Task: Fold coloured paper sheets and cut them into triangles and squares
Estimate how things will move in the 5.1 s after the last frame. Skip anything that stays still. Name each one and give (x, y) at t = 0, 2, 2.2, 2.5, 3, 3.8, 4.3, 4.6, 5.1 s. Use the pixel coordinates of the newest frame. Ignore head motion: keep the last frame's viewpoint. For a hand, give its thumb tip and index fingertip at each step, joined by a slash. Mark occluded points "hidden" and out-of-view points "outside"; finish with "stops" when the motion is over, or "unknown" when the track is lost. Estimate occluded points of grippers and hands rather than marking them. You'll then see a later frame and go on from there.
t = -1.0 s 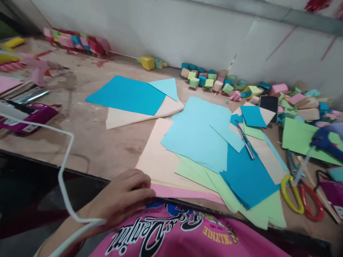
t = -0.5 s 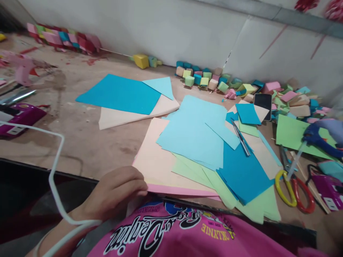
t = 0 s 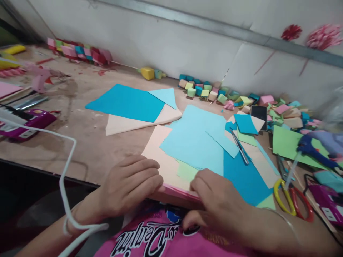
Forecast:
pink paper sheet: (177, 191) (198, 144) (197, 141) (200, 147) (205, 161) (205, 169) (207, 160) (211, 158) (211, 161)
right hand: (184, 223)/(196, 202) (219, 163)/(208, 159) (221, 168)/(206, 164) (229, 181)/(215, 172) (231, 159)/(224, 159) (216, 151)/(216, 135) (226, 146)/(222, 142) (227, 143)/(226, 142) (225, 143)/(226, 147)

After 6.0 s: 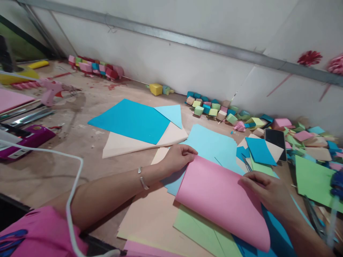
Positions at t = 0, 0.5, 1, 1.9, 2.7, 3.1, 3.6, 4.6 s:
pink paper sheet: (224, 200) (219, 195) (217, 196) (216, 199) (219, 194) (218, 191) (219, 189) (220, 201)
left hand: (196, 158)/(198, 157) (194, 156)/(195, 159) (191, 160)/(194, 159) (222, 203)/(237, 211) (207, 228)/(215, 233) (216, 227)/(217, 230) (246, 244)/(255, 244) (207, 252)/(207, 244)
right hand: (242, 178)/(241, 183) (243, 176)/(240, 181) (236, 175)/(234, 180) (234, 173)/(233, 176) (234, 173)/(234, 177) (234, 172)/(234, 176) (235, 171)/(232, 173) (236, 176)/(234, 177)

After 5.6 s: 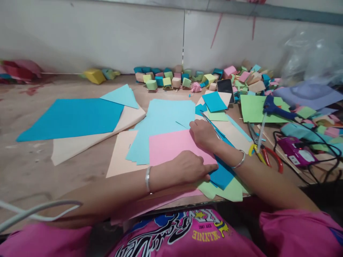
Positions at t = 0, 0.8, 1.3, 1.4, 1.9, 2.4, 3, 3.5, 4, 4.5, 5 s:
pink paper sheet: (180, 148) (177, 152) (168, 137) (164, 135) (164, 139) (161, 141) (163, 138) (168, 136) (168, 137) stops
left hand: (209, 178)/(215, 166) (149, 136)/(151, 142) (142, 133)/(142, 139) (141, 132)/(140, 140) (140, 146)/(147, 140) (134, 156)/(132, 164) (116, 146)/(125, 145) (140, 149)/(144, 155) (143, 151)/(139, 159) (141, 153)/(138, 162) (143, 154)/(141, 162)
right hand: (194, 129)/(193, 130) (195, 121)/(194, 123) (194, 125)/(192, 122) (186, 140)/(180, 136) (182, 149)/(180, 153) (179, 146)/(183, 150) (196, 146)/(181, 136) (182, 138)/(187, 144) (181, 137)/(187, 140) stops

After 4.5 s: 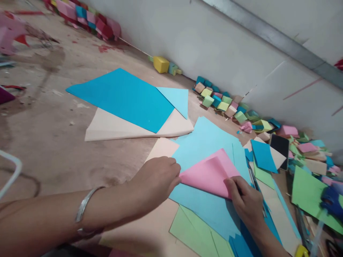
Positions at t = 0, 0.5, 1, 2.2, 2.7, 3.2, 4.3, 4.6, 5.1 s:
pink paper sheet: (213, 175) (212, 175) (212, 175) (212, 175) (213, 175) (215, 174) (214, 174) (217, 177) (222, 172)
left hand: (179, 176)/(170, 184) (180, 178)/(171, 185) (181, 177)/(171, 184) (181, 177)/(172, 183) (181, 177)/(178, 181) unknown
right hand: (229, 181)/(228, 187) (224, 181)/(227, 186) (223, 180)/(228, 186) (225, 181)/(220, 171) (227, 182)/(220, 171) (238, 185)/(232, 170) (237, 187)/(228, 172) (236, 186)/(229, 173) (245, 189)/(239, 187)

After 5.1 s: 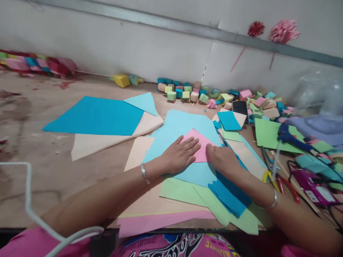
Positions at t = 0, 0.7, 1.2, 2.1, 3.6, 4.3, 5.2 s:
pink paper sheet: (196, 146) (199, 147) (187, 153) (187, 151) (186, 144) (186, 144) (190, 145)
left hand: (196, 159)/(201, 147) (196, 159)/(204, 151) (181, 149)/(193, 143) (170, 154)/(175, 158) (200, 185)/(196, 163) (173, 169)/(167, 155) (186, 143)/(192, 135)
right hand: (215, 151)/(213, 152) (229, 172)/(221, 166) (215, 156)/(211, 161) (206, 159)/(209, 163) (206, 162)/(200, 161) (210, 161)/(207, 165) (222, 159)/(219, 162)

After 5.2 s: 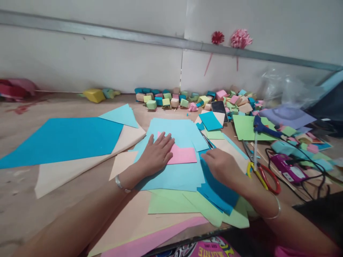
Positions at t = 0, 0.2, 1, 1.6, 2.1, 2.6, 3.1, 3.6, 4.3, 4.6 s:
pink paper sheet: (176, 152) (173, 152) (166, 150) (165, 151) (164, 151) (160, 150) (162, 156) (161, 154) (166, 143) (169, 142)
silver craft knife: (208, 142) (208, 143) (237, 137) (206, 161) (204, 160) (212, 150) stops
light blue paper strip: (197, 138) (197, 138) (211, 151) (206, 153) stops
left hand: (171, 152)/(176, 142) (173, 156)/(184, 151) (170, 155)/(175, 152) (172, 154)/(177, 151) (178, 160)/(187, 153) (181, 158)/(185, 157) (182, 170)/(179, 178) (180, 171)/(181, 176) (183, 163)/(184, 170) (186, 164)/(184, 170)
right hand: (208, 161)/(206, 163) (215, 154)/(216, 154) (243, 145)/(243, 140) (220, 166)/(211, 162) (218, 161)/(206, 160) (218, 156)/(213, 151) (199, 170)/(191, 170) (197, 172)/(190, 173) stops

